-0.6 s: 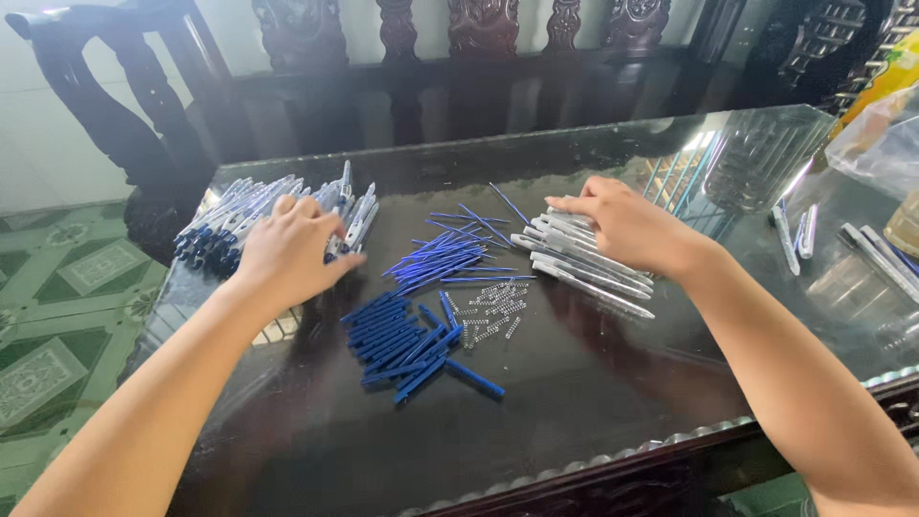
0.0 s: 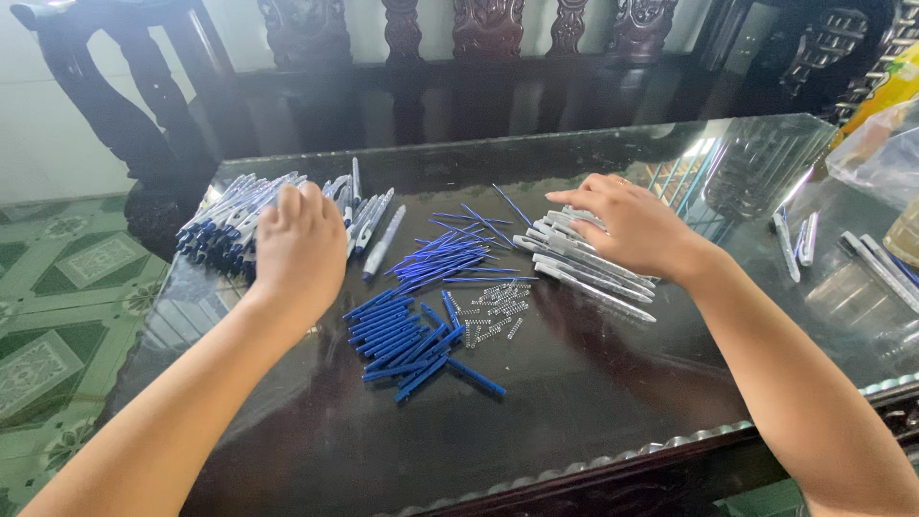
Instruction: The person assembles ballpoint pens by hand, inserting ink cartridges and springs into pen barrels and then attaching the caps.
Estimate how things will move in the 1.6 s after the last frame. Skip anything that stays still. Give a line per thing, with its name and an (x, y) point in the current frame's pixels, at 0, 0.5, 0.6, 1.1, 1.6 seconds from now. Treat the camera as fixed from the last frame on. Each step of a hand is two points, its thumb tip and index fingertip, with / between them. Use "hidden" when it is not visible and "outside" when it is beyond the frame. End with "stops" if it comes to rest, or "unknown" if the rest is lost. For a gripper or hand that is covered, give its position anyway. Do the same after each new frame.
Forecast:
translucent blue ballpoint pen: (383, 240) (402, 238) (403, 238) (484, 275) (481, 299)
left hand: (335, 246)/(318, 220) (385, 276)/(358, 264) (384, 274)/(355, 264) (479, 295)/(461, 299) (466, 293)/(442, 309)
right hand: (573, 222)/(555, 202) (565, 234)/(551, 217) (565, 234)/(548, 219) (501, 285)/(500, 269) (494, 295)/(481, 295)

